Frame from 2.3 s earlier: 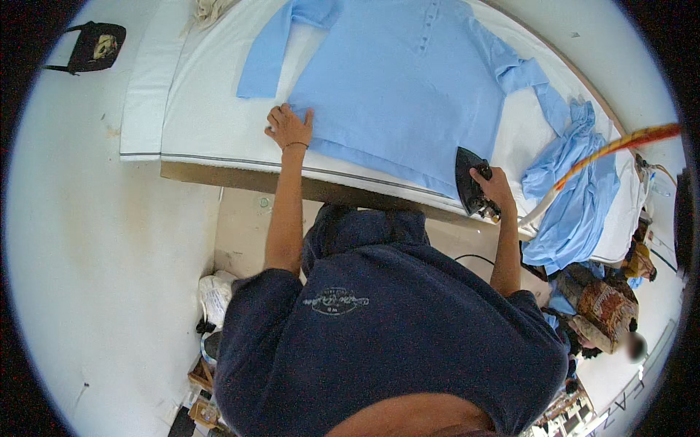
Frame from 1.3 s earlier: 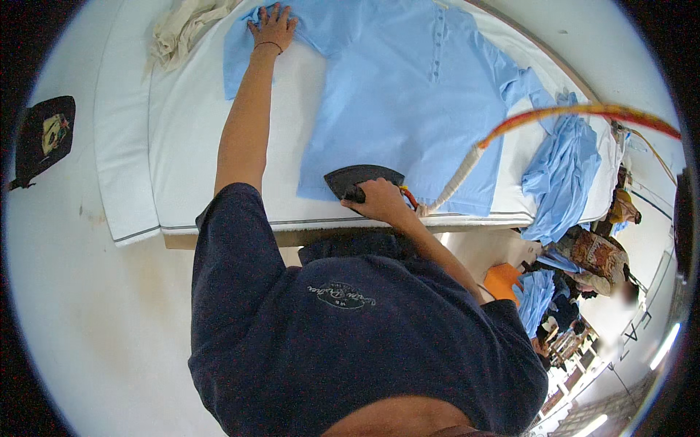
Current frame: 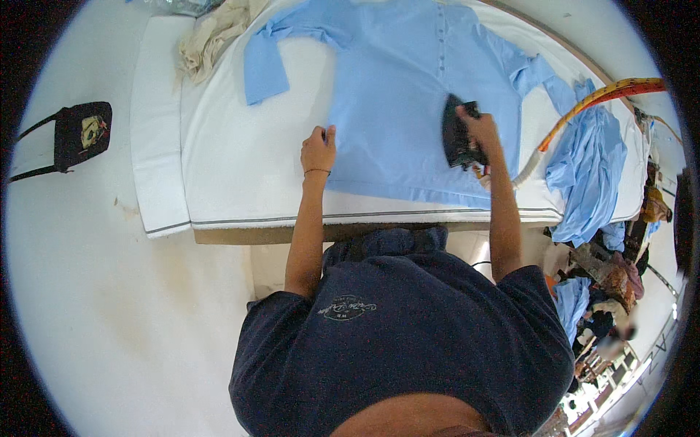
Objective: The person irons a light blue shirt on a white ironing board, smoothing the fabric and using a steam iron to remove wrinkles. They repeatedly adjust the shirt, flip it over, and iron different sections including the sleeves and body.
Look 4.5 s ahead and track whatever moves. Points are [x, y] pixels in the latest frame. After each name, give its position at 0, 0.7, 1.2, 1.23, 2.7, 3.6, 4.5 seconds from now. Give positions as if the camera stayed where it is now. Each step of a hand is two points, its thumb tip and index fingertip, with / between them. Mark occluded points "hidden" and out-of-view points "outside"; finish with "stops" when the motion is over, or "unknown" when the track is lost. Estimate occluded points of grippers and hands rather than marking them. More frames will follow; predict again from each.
black steam iron: [460, 133] [404, 129] [342, 105] [341, 111] [409, 176] [514, 208] [439, 126]
light blue long-sleeved shirt: [410, 104] [423, 97] [418, 106] [419, 107] [417, 99] [397, 120] [405, 118]
left hand: [334, 127]/[325, 136] [329, 135]/[323, 143] [332, 152]/[325, 160] [331, 157]/[324, 164] [325, 159]/[315, 169] [287, 165]/[274, 170] [316, 150]/[307, 137]
right hand: [456, 108]/[470, 128] [386, 114]/[410, 117] [313, 91]/[344, 95] [311, 97]/[342, 100] [383, 172]/[400, 167] [523, 190]/[526, 204] [426, 103]/[448, 115]

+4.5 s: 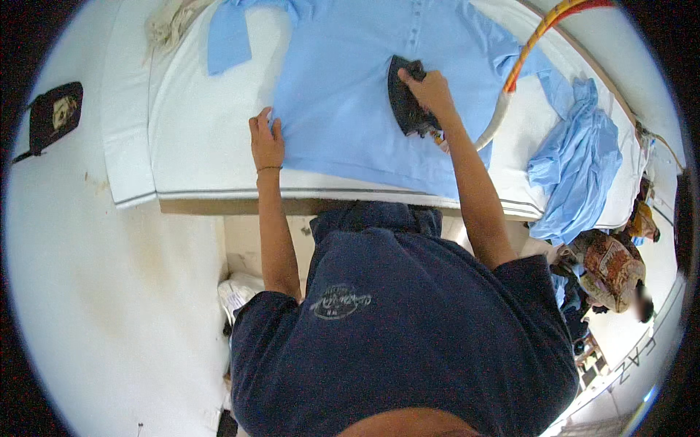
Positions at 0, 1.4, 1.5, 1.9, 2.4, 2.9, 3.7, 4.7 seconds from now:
black steam iron: [410, 97] [519, 197] [505, 198] [479, 198] [349, 175] [335, 172] [419, 166] [521, 147]
light blue long-sleeved shirt: [377, 87] [381, 86] [381, 86] [381, 86] [381, 86] [381, 86] [380, 82] [321, 167]
left hand: [276, 118]/[267, 105] [411, 184]/[407, 161] [334, 159]/[311, 146] [287, 160]/[267, 146] [268, 168]/[252, 155] [256, 144]/[245, 133] [254, 123]/[249, 126] [277, 271]/[265, 269]
right hand: [396, 71]/[422, 86] [506, 171]/[509, 174] [490, 173]/[493, 171] [465, 186]/[477, 180] [321, 173]/[344, 154] [309, 161]/[335, 143] [398, 138]/[418, 144] [510, 111]/[523, 113]

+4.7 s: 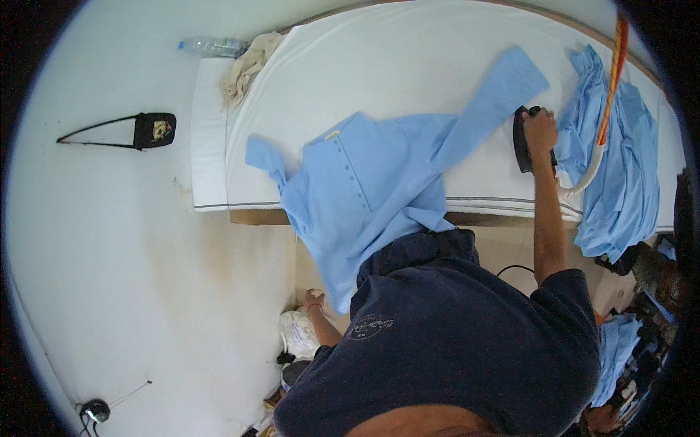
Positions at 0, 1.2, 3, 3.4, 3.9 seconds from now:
black steam iron: [529, 140] [533, 141] [533, 141] [528, 121] [476, 42]
light blue long-sleeved shirt: [366, 197] [422, 276] [509, 420] hidden hidden
light blue long-sleeved shirt: hidden hidden [609, 146] [609, 146] [584, 125]
left hand: [323, 290]/[314, 287] [343, 128]/[343, 124] [527, 187]/[537, 172] [537, 133]/[533, 119] [486, 40]/[470, 28]
right hand: [518, 112]/[534, 111] [430, 350]/[438, 352] [552, 286]/[549, 281] [613, 170]/[611, 166] [598, 75]/[601, 71]

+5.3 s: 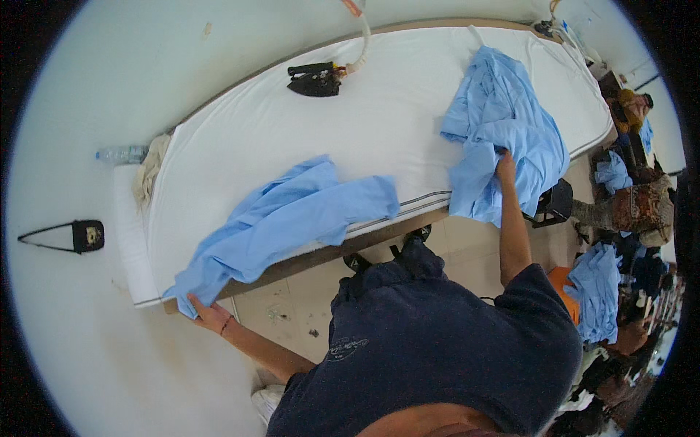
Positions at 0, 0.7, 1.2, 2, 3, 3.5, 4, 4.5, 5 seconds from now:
light blue long-sleeved shirt: [279, 219] [311, 191] [312, 189] [325, 202] [353, 210] [335, 223] [332, 217] [309, 264] [324, 298]
left hand: [186, 294]/[178, 295] [309, 213]/[288, 209] [279, 215]/[265, 194] [340, 244]/[328, 242] [327, 234]/[323, 221] [282, 261]/[280, 253] [322, 244]/[312, 232] [240, 311]/[235, 305] [239, 422]/[231, 420]
right hand: [492, 157]/[498, 146] [410, 158]/[411, 139] [410, 185]/[405, 171] [341, 197]/[334, 192] [396, 181]/[391, 176] [370, 200]/[368, 194] [353, 224]/[349, 216] [358, 227]/[352, 215] [394, 259]/[373, 246]

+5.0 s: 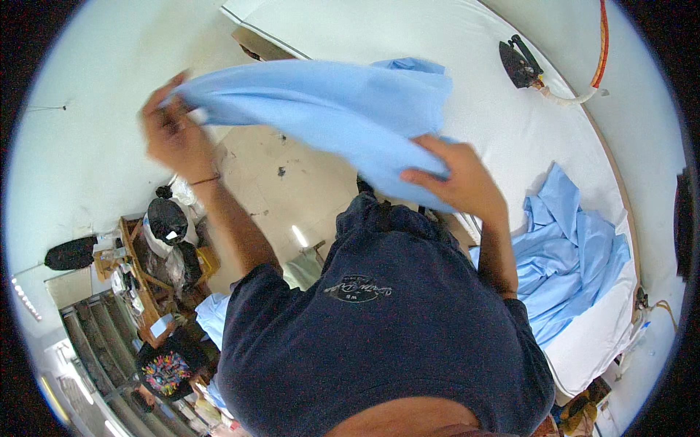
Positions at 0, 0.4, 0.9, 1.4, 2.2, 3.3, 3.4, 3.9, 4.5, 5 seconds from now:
light blue long-sleeved shirt: [339, 115] [191, 206] [222, 103] [335, 38] [345, 50] [339, 36] [339, 36] [350, 37] [344, 40] [342, 34]
left hand: [169, 97]/[167, 89] [41, 259]/[42, 264] [156, 30]/[155, 22] outside outside [362, 55]/[375, 50] [359, 53]/[374, 49] [350, 49]/[367, 48] [345, 52]/[365, 54] [372, 44]/[379, 38]
right hand: [408, 171]/[410, 147] [377, 228]/[361, 214] [409, 135]/[414, 125] [491, 108]/[507, 105] [471, 129]/[472, 135] [470, 117]/[467, 121] [472, 115]/[469, 118] [467, 137]/[463, 143] [457, 155]/[459, 163] [470, 146]/[472, 158]

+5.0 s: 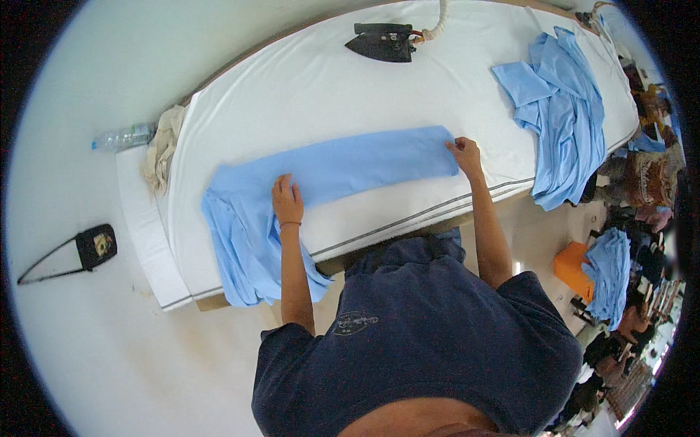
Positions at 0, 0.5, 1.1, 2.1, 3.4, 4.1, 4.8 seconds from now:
black steam iron: [383, 43] [383, 43] [383, 43] [383, 43] [438, 154] [436, 163] [331, 229]
light blue long-sleeved shirt: [257, 205] [259, 208] [261, 212] [261, 219] stops
left hand: [294, 186]/[289, 175] [292, 174]/[280, 164] [306, 189]/[292, 174] [327, 216]/[316, 202] [321, 212]/[313, 202] [368, 280]/[366, 273] [281, 278]/[279, 269]
right hand: [445, 142]/[454, 144] [438, 154]/[439, 135] [452, 172]/[456, 138] [465, 144]/[480, 128] [424, 125]/[438, 140] [410, 148]/[432, 148] [323, 240]/[339, 220]

